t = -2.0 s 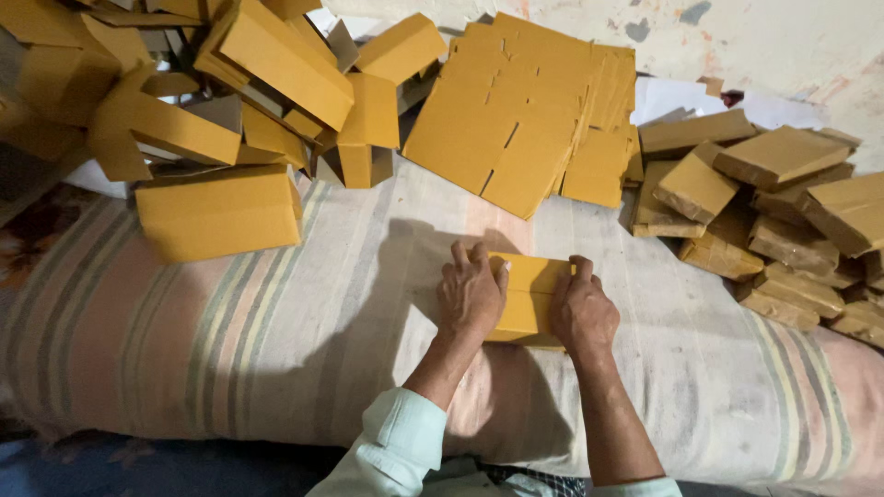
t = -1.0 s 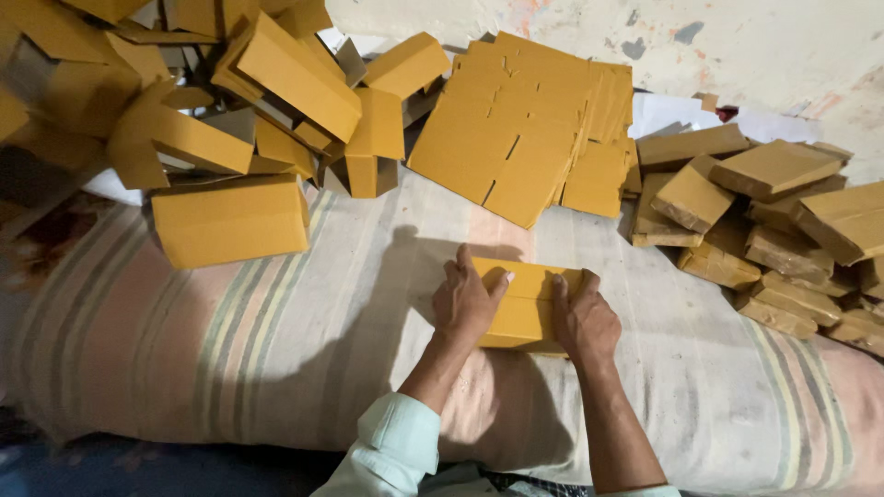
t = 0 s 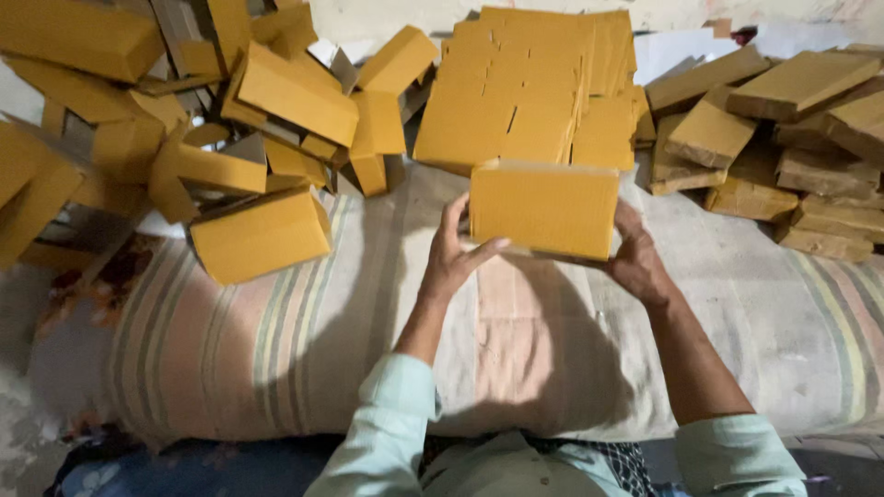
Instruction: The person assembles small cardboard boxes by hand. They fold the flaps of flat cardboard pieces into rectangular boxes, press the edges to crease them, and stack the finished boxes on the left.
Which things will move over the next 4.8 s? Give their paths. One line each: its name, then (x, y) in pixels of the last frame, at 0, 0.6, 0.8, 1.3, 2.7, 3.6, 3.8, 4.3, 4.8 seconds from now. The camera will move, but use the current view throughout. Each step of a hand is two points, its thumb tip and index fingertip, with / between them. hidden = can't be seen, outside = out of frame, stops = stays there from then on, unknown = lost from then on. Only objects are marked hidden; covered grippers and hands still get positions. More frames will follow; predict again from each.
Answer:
small yellow cardboard box: (543, 210) (541, 276) (540, 275) (540, 278) (536, 290) (549, 289) (537, 287) stops
left hand: (504, 243)/(472, 194) (500, 296)/(477, 255) (508, 295)/(479, 247) (501, 273)/(493, 261) (466, 280)/(467, 261) (537, 254)/(526, 244) (507, 258)/(495, 254) (509, 252)/(495, 250) (516, 246)/(509, 251)
right hand: (579, 253)/(585, 200) (563, 322)/(559, 287) (566, 307)/(559, 283) (576, 286)/(579, 265) (473, 266)/(488, 235) (564, 275)/(584, 247) (558, 269)/(580, 243) (558, 253)/(573, 249) (524, 246)/(531, 248)

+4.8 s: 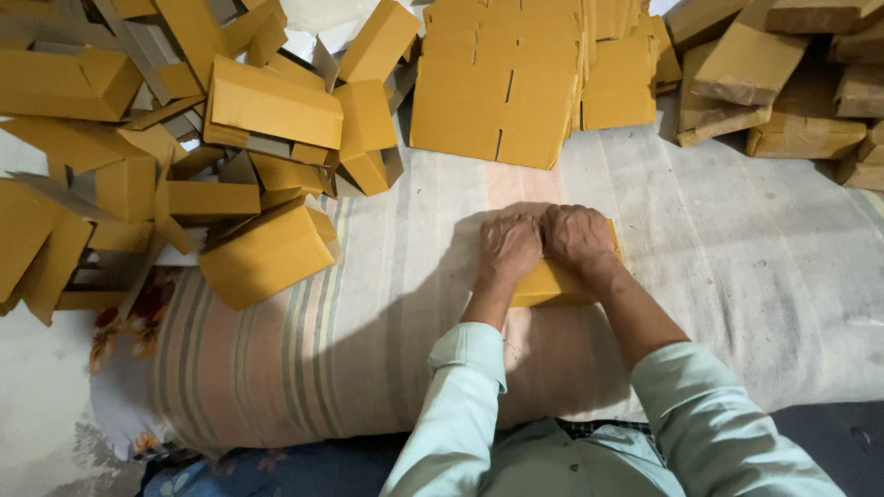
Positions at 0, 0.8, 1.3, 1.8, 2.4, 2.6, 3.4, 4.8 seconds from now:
left hand: (534, 222)/(528, 227) (536, 220)/(525, 229) (553, 243)/(546, 205) (539, 307)/(535, 236) (555, 304)/(548, 243) (526, 306)/(520, 246) (539, 223)/(528, 218) (536, 304)/(540, 237)
right hand: (541, 221)/(550, 222) (546, 225)/(556, 224) (548, 273)/(571, 214) (541, 309)/(548, 234) (561, 293)/(559, 232) (573, 305)/(578, 235) (548, 230)/(566, 223) (544, 296)/(553, 232)

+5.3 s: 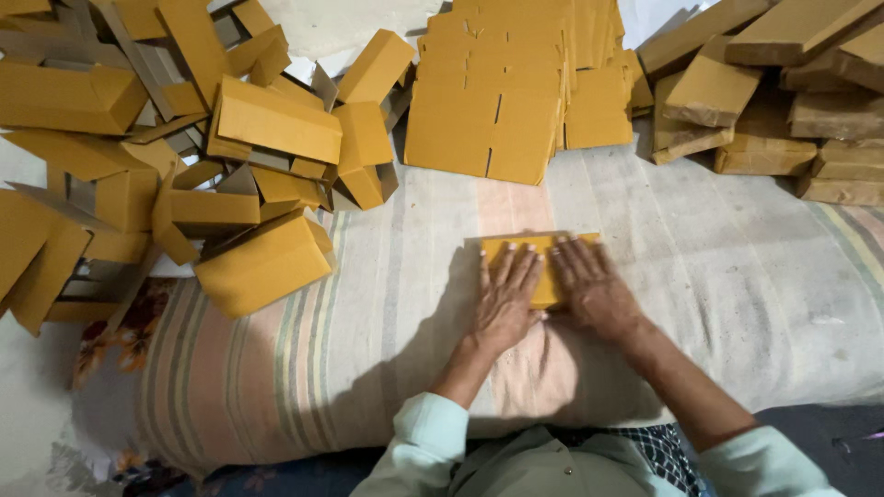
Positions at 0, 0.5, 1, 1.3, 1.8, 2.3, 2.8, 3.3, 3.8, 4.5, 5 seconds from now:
left hand: (543, 317)/(537, 255) (538, 296)/(513, 250) (526, 237)/(523, 228) (523, 234)/(517, 239) (525, 277)/(504, 244) (544, 320)/(522, 260) (532, 273)/(522, 244) (525, 229)/(514, 233) (535, 241)/(531, 232) (543, 293)/(530, 249) (534, 318)/(538, 259)
right hand: (555, 309)/(559, 248) (562, 296)/(585, 246) (530, 247)/(534, 239) (542, 237)/(554, 234) (557, 296)/(595, 240) (551, 325)/(577, 244) (559, 280)/(566, 244) (533, 241)/(544, 239) (552, 239)/(560, 224) (551, 292)/(575, 235) (548, 316)/(556, 247)

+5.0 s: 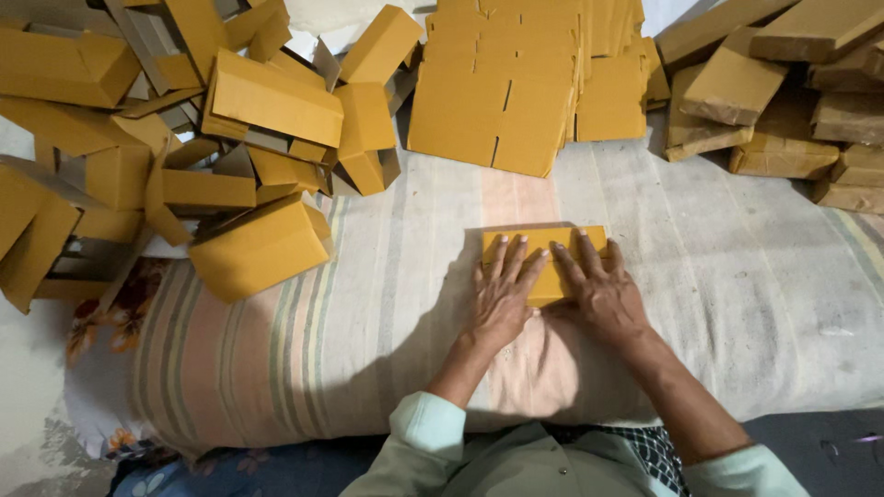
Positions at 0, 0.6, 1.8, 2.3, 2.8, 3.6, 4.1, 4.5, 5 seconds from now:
small yellow cardboard box: (546, 266) (547, 266) (550, 269) (553, 269) (557, 268) (406, 314) hidden hidden hidden
yellow cardboard box blank: (486, 121) (486, 121) (486, 121) (486, 121) (486, 121) (486, 121) (486, 121) (487, 120) (489, 181)
left hand: (533, 312)/(541, 253) (529, 243)/(514, 222) (535, 253)/(508, 235) (528, 251)/(504, 233) (521, 247)/(502, 232) (510, 228)/(490, 207) (486, 242)/(468, 221) (485, 264)/(460, 241) (463, 249)/(428, 229)
right hand: (548, 311)/(560, 241) (558, 247)/(575, 221) (565, 244)/(583, 227) (584, 247)/(614, 226) (584, 253)/(608, 231) (468, 295)/(473, 252) (480, 329)/(473, 328) (541, 172)/(562, 175) (547, 223)/(554, 230)

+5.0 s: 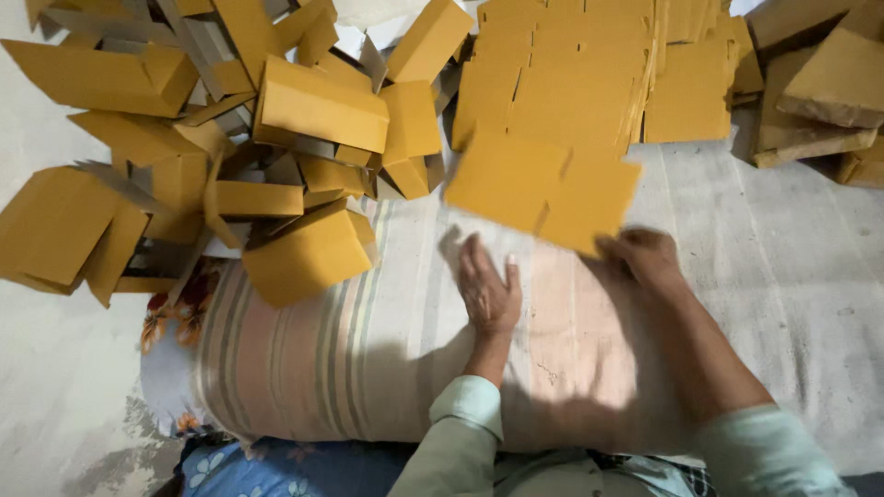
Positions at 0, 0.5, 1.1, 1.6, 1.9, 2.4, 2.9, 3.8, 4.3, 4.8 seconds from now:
yellow cardboard box blank: (541, 191) (591, 252) (602, 316) (610, 305) (634, 299) (625, 302) (633, 323) (603, 292) (600, 289) (605, 294)
left hand: (510, 256)/(474, 234) (493, 226)/(478, 224) (561, 271)/(543, 246) (532, 284)/(537, 238) (559, 296)/(560, 266) (561, 291)/(548, 272) (576, 294)/(557, 257) (532, 264)/(525, 234) (508, 271)/(512, 242) (635, 252)/(630, 243)
right hand: (604, 232)/(611, 239) (688, 309)/(680, 295) (664, 304)/(642, 259) (685, 259)/(679, 262) (719, 229)/(709, 218) (680, 272)/(690, 234) (728, 278)/(694, 271) (626, 252)/(643, 214) (561, 257)/(576, 218) (648, 247)/(665, 243)

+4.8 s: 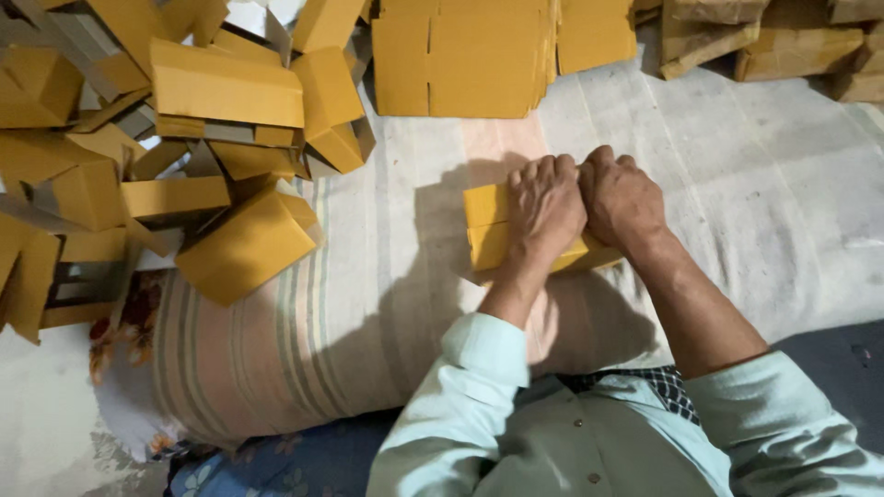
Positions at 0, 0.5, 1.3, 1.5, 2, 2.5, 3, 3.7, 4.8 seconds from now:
left hand: (570, 183)/(565, 176) (509, 174)/(502, 195) (506, 184)/(490, 177) (511, 188)/(506, 180) (507, 183)/(502, 186) (514, 187)/(503, 191) (510, 179)/(501, 183) (535, 274)/(525, 209) (526, 221)/(491, 185)
right hand: (581, 176)/(597, 170) (575, 181)/(581, 176) (562, 177)/(582, 167) (514, 177)/(526, 174) (534, 178)/(542, 174) (544, 168)/(556, 168) (553, 168)/(571, 167) (546, 261)/(533, 191) (554, 238)/(555, 197)

